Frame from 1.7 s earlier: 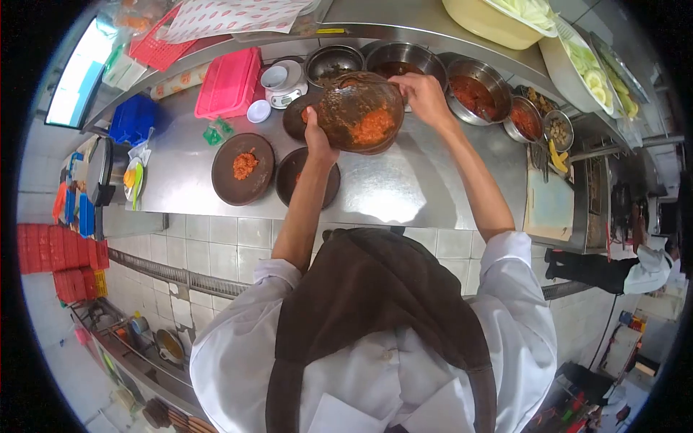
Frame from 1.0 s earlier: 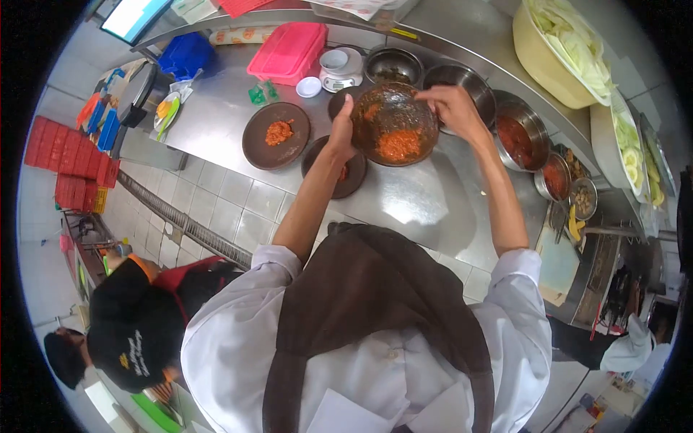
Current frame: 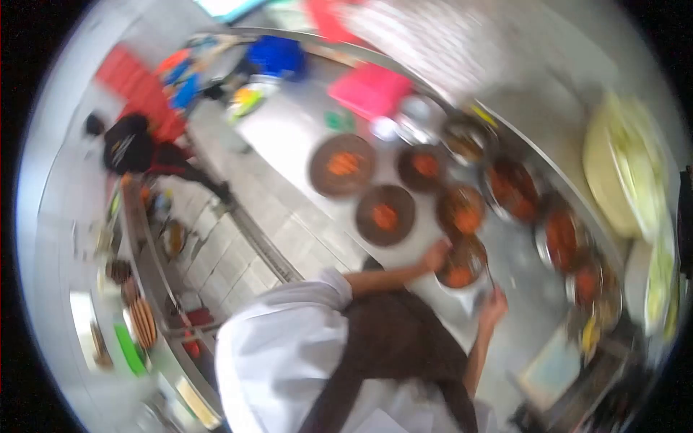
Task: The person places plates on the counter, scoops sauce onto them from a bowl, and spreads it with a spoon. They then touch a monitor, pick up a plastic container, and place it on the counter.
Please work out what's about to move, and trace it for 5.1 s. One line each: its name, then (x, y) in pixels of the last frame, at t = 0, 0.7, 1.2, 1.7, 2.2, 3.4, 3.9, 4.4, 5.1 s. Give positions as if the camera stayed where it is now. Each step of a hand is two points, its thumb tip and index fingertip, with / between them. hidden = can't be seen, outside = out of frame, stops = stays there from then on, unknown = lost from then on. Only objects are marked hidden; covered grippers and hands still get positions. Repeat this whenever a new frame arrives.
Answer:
metal spoon: (486, 274) (468, 264) (430, 246) (387, 211) (380, 206) (372, 206) stops
left hand: (447, 247)/(448, 243) (381, 159)/(384, 153) (293, 119)/(294, 111) outside outside (237, 13)/(235, 2) (218, 14)/(216, 1) (201, 20)/(198, 3) (203, 21)/(202, 4)
right hand: (492, 295)/(494, 284) (472, 295)/(477, 281) (433, 251)/(436, 246) (395, 227)/(400, 221) (384, 233)/(393, 231) outside outside outside outside

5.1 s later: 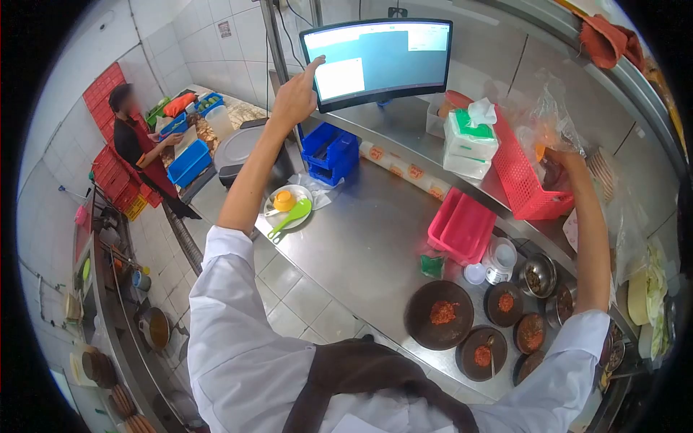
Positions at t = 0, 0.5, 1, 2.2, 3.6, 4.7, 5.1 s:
small clear plastic cup: hidden hidden hidden (616, 136) (421, 244) (393, 264) (393, 264)
small clear plastic cup: hidden hidden hidden hidden (409, 213) (377, 258) (389, 237)
clear plastic bag with orange print: (547, 132) (548, 132) (550, 136) (581, 139) (581, 139) (573, 133) (549, 145)
left hand: (308, 90)/(321, 58) (307, 93)/(318, 61) (304, 94)/(314, 63) (311, 105)/(323, 70) (419, 249)/(418, 233) (384, 281)/(380, 262) (391, 258)/(382, 244)
right hand: (545, 157)/(546, 147) (566, 148)/(567, 124) (564, 161)/(565, 137) (610, 141)/(616, 140) (433, 256)/(438, 253) (598, 132)/(591, 133) (544, 158)/(544, 158)

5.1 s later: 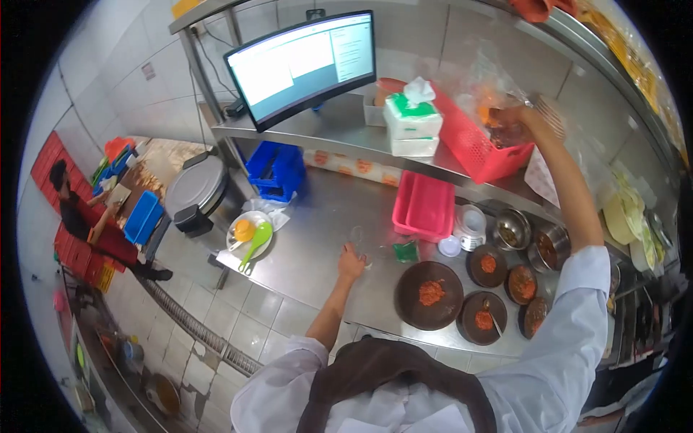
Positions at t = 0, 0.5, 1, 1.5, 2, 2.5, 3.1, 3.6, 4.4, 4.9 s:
small clear plastic cup: (356, 236) (331, 232) hidden hidden hidden hidden hidden hidden hidden hidden
small clear plastic cup: hidden hidden hidden (538, 89) (578, 92) (600, 108) (511, 193) (354, 242) (351, 229) (359, 235)
clear plastic bag with orange print: (491, 106) (487, 103) (492, 109) (557, 108) (534, 93) (507, 89) (513, 110) (513, 110) (492, 98) hidden
left hand: (364, 256)/(351, 245) (337, 245)/(332, 234) (366, 207)/(362, 194) (545, 111)/(549, 80) (525, 90)/(520, 64) (493, 98)/(483, 75) (528, 198)/(527, 173) (369, 222)/(365, 221) (352, 215)/(352, 215) unknown
right hand: (489, 119)/(489, 120) (493, 114)/(495, 108) (504, 114)/(498, 96) (551, 108)/(557, 85) (565, 117)/(574, 99) (592, 113)/(609, 110) (529, 212)/(547, 193) (576, 83)/(582, 73) (510, 70)/(502, 66) unknown

